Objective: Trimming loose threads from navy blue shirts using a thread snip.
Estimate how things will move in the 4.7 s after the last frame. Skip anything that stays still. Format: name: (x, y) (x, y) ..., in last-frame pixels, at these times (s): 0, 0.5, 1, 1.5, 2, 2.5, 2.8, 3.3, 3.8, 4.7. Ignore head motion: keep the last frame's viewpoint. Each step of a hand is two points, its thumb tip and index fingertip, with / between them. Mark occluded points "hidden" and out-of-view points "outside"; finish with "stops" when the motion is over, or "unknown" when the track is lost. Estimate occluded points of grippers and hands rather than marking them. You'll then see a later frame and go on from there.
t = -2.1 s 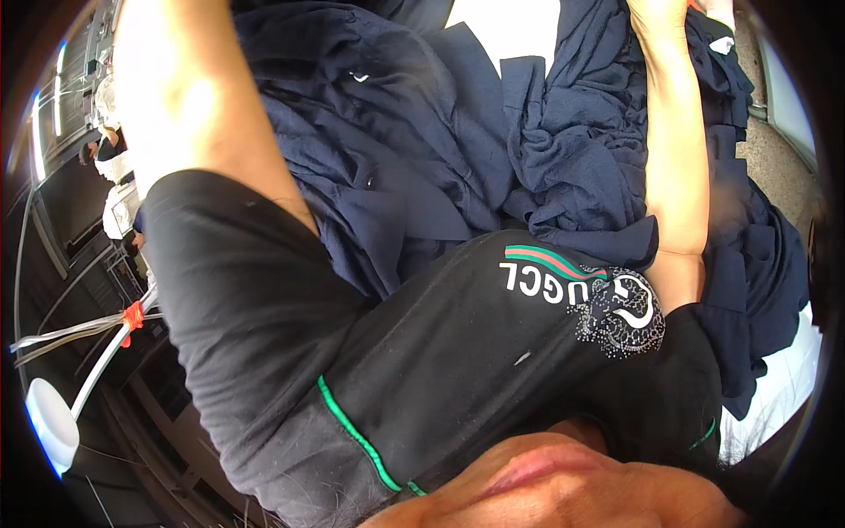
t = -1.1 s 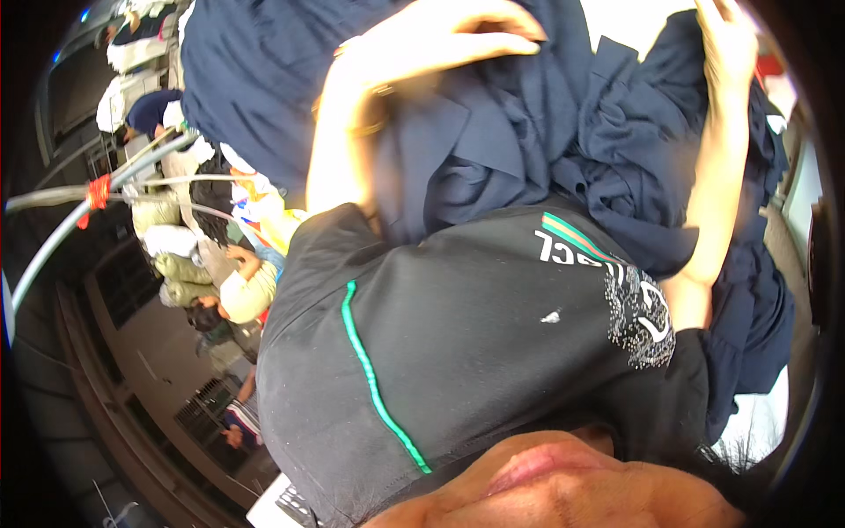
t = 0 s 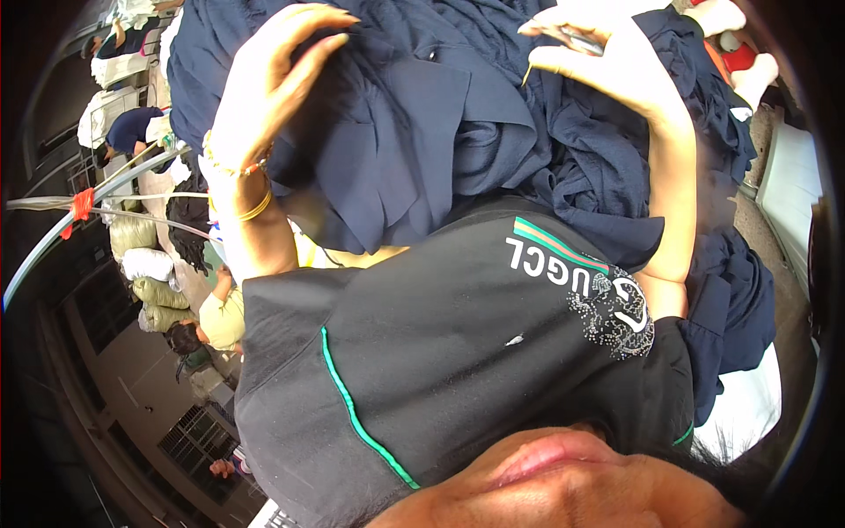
metal thread snip: (576, 38) (482, 80) (737, 45) (596, 17) outside outside hidden hidden hidden (584, 19)
navy blue shirt: (396, 92) (381, 94) (492, 48) (373, 132) (366, 110) (443, 84) (457, 65) (476, 60) (493, 53) (469, 50)
left hand: (337, 48)/(353, 26) (333, 47)/(340, 16) outside (184, 128)/(175, 128) (217, 129)/(215, 120) (197, 16)/outside (390, 75)/(382, 31) (510, 23)/outside (509, 1)/(510, 2) outside
right hand: (534, 56)/(526, 30) (451, 104)/(463, 98) (723, 47)/(695, 4) (580, 30)/(565, 9) (576, 7)/outside outside outside outside outside (571, 24)/outside

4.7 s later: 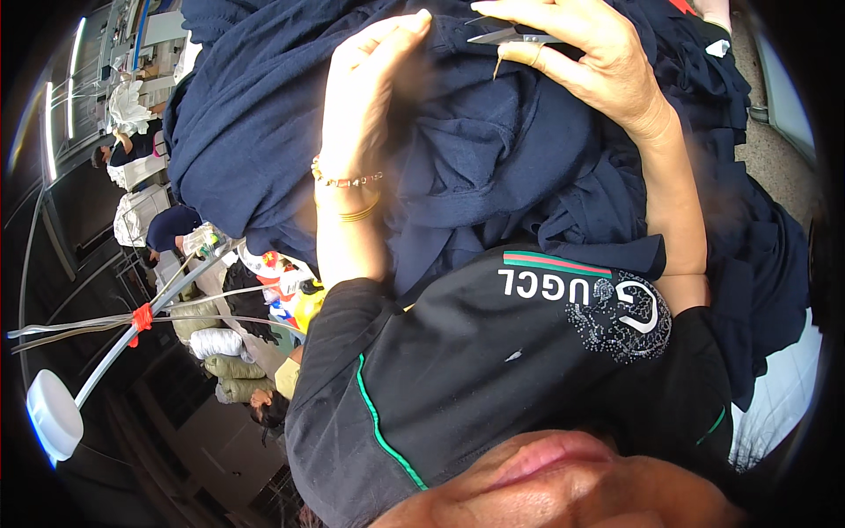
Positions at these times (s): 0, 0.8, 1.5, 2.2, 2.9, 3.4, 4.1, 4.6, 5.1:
metal thread snip: (518, 37) (497, 34) (547, 4) (468, 37) (430, 8) (363, 87) outside hidden hidden
navy blue shirt: (429, 112) (426, 127) (420, 130) (414, 141) (384, 155) (384, 170) (394, 116) (352, 101) (277, 75)
left hand: (402, 28)/(412, 19) (420, 32)/(433, 29) (370, 66)/(379, 45) (383, 67)/(393, 51) (318, 121)/(324, 92) (326, 118)/(340, 93) (277, 180)/(262, 131) (79, 142)/(84, 112) unknown
right hand: (509, 47)/(487, 4) (499, 47)/(480, 17) (507, 19)/outside (418, 65)/(409, 22) (400, 49)/outside (375, 96)/(333, 70) outside outside outside

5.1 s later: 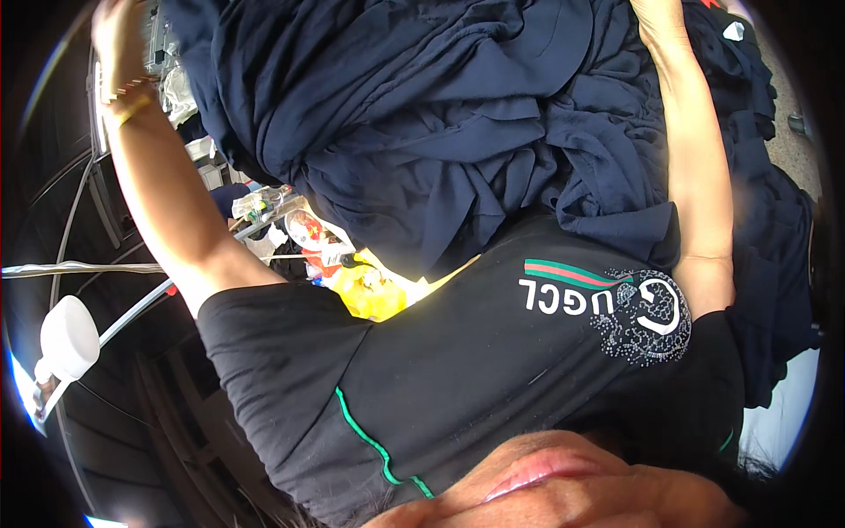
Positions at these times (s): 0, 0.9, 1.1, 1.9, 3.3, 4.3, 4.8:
navy blue shirt: (436, 158) (427, 85) (412, 77) (514, 55) (467, 89) (472, 79) (504, 92)
left hand: outside (259, 122)/(251, 111) (194, 138)/(182, 116) outside (366, 63)/(367, 54) (381, 15)/outside (484, 53)/(471, 25)
right hand: outside (574, 4)/outside outside unknown

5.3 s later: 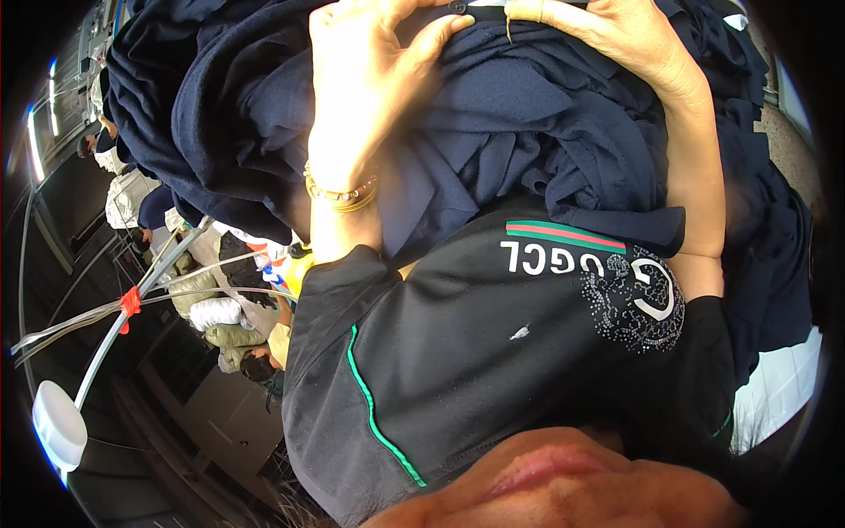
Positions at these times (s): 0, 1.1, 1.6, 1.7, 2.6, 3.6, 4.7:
metal thread snip: (491, 4) (483, 7) outside outside outside outside outside
navy blue shirt: (456, 59) (463, 63) (521, 40) (549, 51) (478, 19) (466, 16) (317, 98)
left hand: (452, 22)/(441, 4) (459, 24)/(451, 7) (509, 18)/outside (547, 24)/outside outside outside outside

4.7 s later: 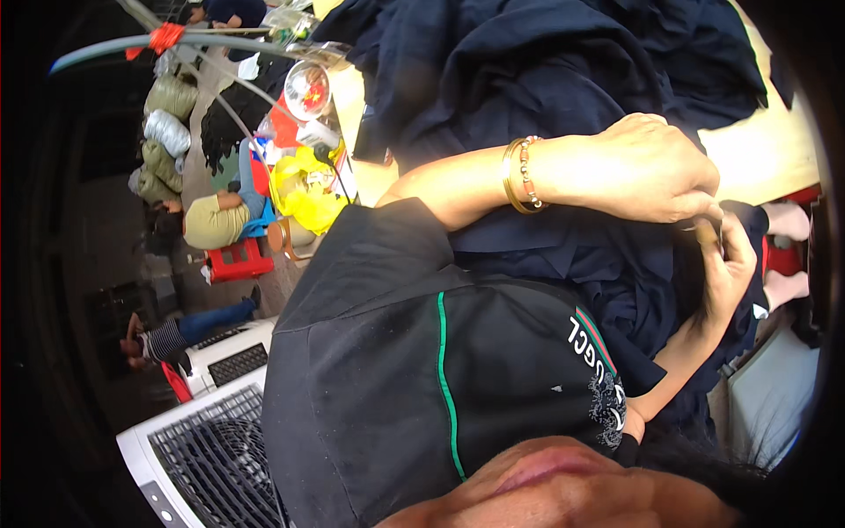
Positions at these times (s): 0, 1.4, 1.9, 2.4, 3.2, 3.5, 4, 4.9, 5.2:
metal thread snip: (721, 238) (720, 184) (691, 197) (663, 210) hidden hidden (747, 251) (717, 226) (688, 185)
navy blue shirt: (541, 92) (629, 102) hidden hidden hidden hidden hidden hidden hidden
navy blue shirt: hidden hidden (605, 173) (605, 173) (637, 97) (689, 152) (651, 108) (590, 70) (584, 69)
left hand: (702, 208)/(692, 192) (593, 141)/(621, 131) unknown
right hand: (702, 221)/(708, 212) (707, 191)/(720, 168) (774, 224)/(794, 211) (643, 219)/(663, 190) unknown

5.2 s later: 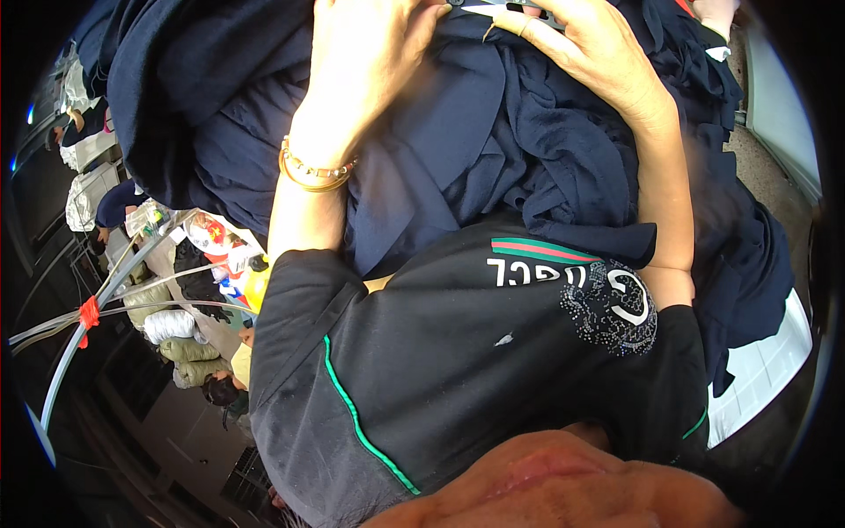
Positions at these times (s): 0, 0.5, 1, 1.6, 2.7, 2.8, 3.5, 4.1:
metal thread snip: (508, 11) (488, 5) hidden hidden (594, 15) (602, 16) outside outside
navy blue shirt: (264, 73) (268, 65) (311, 36) (314, 19) (294, 58) (300, 54) (249, 74) (235, 99)
left hand: (431, 10)/outside (432, 7)/outside (511, 8)/outside outside (477, 10)/outside (488, 5)/outside outside outside
right hand: (502, 18)/outside (492, 12)/outside outside outside (547, 17)/(561, 4) (553, 31)/(571, 20) (512, 9)/outside (486, 8)/outside

